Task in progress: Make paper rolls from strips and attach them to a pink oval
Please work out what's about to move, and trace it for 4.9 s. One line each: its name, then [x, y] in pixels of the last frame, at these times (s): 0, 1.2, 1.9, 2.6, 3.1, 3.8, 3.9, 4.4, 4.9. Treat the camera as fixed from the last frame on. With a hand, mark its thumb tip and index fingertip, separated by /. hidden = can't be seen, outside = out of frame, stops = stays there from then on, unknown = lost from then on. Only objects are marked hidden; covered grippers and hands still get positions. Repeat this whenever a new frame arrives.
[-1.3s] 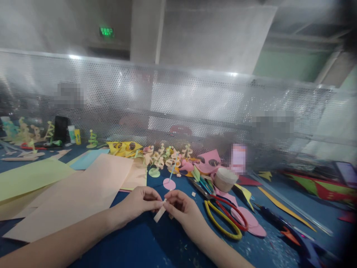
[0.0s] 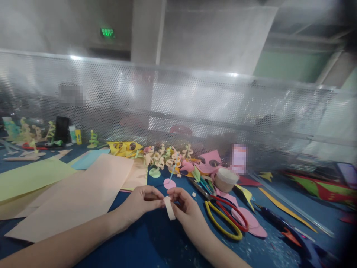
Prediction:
peach paper strip: [170, 209] [175, 200] [165, 198] [163, 206] [164, 203] [164, 200] [163, 201] [171, 228] [166, 188]
left hand: [167, 204]/[165, 202] [167, 211]/[167, 211] [162, 214]/[163, 211] [167, 202]/[165, 204] [167, 197]/[164, 201] [167, 194]/[164, 198] [167, 193]/[164, 197] [168, 200]/[166, 201] [168, 203]/[167, 203]
right hand: [167, 201]/[169, 195] [171, 193]/[170, 210] [162, 208]/[162, 210] [167, 200]/[170, 196] [163, 205]/[166, 199] [168, 204]/[169, 198] [170, 205]/[167, 199] [167, 202]/[169, 200] [167, 200]/[168, 199]

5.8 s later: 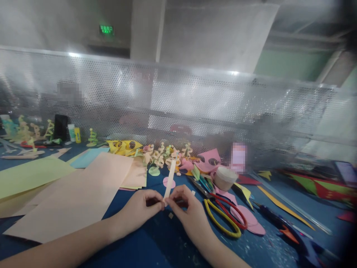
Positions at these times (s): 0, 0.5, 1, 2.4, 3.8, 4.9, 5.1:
peach paper strip: [170, 181] [166, 194] [165, 197] [161, 190] [170, 188] [161, 210] [160, 210]
left hand: [165, 204]/[167, 211] [164, 201]/[166, 207] [164, 199]/[164, 203] [165, 200]/[165, 200] [167, 205]/[168, 209] [165, 198]/[164, 202] [165, 197]/[164, 202]
right hand: [167, 199]/[171, 201] [168, 200]/[166, 203] [167, 199]/[171, 192] [166, 199]/[169, 202] [166, 197]/[169, 204] [167, 197]/[166, 199] [167, 198]/[166, 199]

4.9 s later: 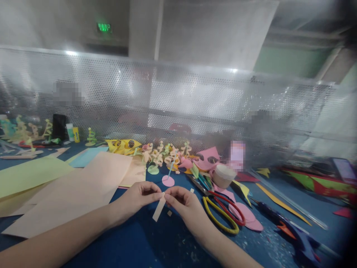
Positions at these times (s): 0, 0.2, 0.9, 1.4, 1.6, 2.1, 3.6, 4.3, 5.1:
peach paper strip: [160, 208] [159, 208] [159, 211] [162, 198] [162, 194] [163, 192] [162, 201] [162, 201] [161, 207]
left hand: [163, 195]/[162, 200] [163, 195]/[162, 200] [165, 198]/[163, 201] [164, 195]/[163, 198] [166, 196]/[164, 200] [165, 201]/[165, 199] [162, 202]/[164, 207] [163, 198]/[160, 205] [161, 205]/[161, 209]
right hand: [165, 195]/[164, 197] [165, 195]/[164, 197] [164, 197]/[164, 199] [165, 203]/[161, 204] [164, 200]/[166, 200] [164, 198]/[167, 199] [166, 199]/[163, 202] [166, 192]/[165, 195] [164, 199]/[168, 200]

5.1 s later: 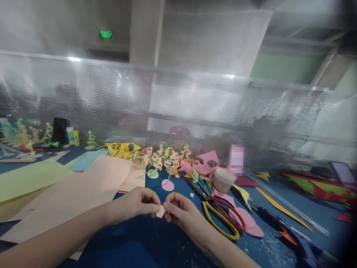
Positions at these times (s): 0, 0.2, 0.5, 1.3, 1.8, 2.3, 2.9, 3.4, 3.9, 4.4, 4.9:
peach paper strip: [161, 212] [161, 213] [162, 203] [166, 200] [164, 203] [162, 206] [162, 211] [161, 209] [162, 204] [163, 200] [165, 198]
left hand: [161, 210]/[161, 215] [162, 210]/[161, 215] [161, 202]/[160, 209] [161, 201]/[163, 208] [163, 204]/[163, 210] [163, 207]/[163, 213] [163, 206]/[160, 211] [164, 204]/[161, 209] [162, 202]/[161, 204] [155, 207]/[167, 205] [157, 202]/[167, 200]
right hand: [163, 204]/[167, 205] [163, 204]/[166, 199] [171, 190]/[171, 199] [164, 200]/[167, 204] [163, 200]/[166, 205] [164, 201]/[168, 203] [162, 201]/[162, 210] [163, 200]/[160, 206] [170, 191]/[163, 202] [165, 198]/[165, 201] [163, 202]/[165, 202]

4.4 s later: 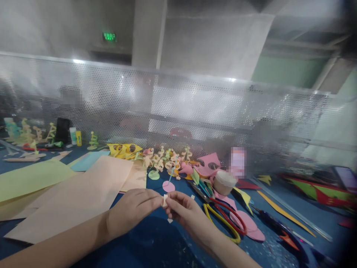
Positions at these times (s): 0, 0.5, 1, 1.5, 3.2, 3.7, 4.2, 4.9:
peach paper strip: [165, 201] [167, 199] [164, 192] [166, 193] [168, 190] [169, 193] [168, 201] [176, 227]
red and yellow handled scissors: [216, 211] [216, 211] [216, 211] [216, 211] hidden [193, 226] [214, 227] [228, 237]
left hand: [157, 208]/[169, 206] [160, 203]/[169, 201] [165, 192]/[166, 187] [166, 191]/[167, 191] [167, 191]/[164, 190] [168, 192]/[166, 192] [170, 200]/[169, 201] [180, 225]/[176, 229]

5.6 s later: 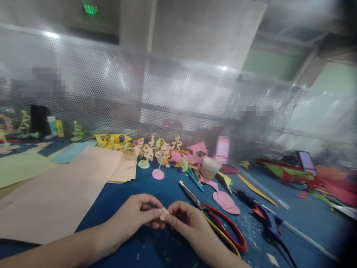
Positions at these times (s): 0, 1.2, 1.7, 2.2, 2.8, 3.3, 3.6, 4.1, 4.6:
left hand: [166, 210]/[165, 210] [168, 217]/[167, 211] [166, 213]/[166, 211] [155, 219]/[164, 216] [153, 222]/[163, 220] [155, 222]/[162, 224] [160, 217]/[166, 217] [166, 212]/[165, 214] [168, 218]/[167, 218]
right hand: [164, 214]/[167, 220] [165, 219]/[168, 218] [162, 218]/[166, 219] [162, 219]/[165, 220] [164, 221]/[165, 223] [164, 223]/[163, 224] [162, 216]/[166, 220] [166, 214]/[166, 219] [166, 218]/[167, 223]

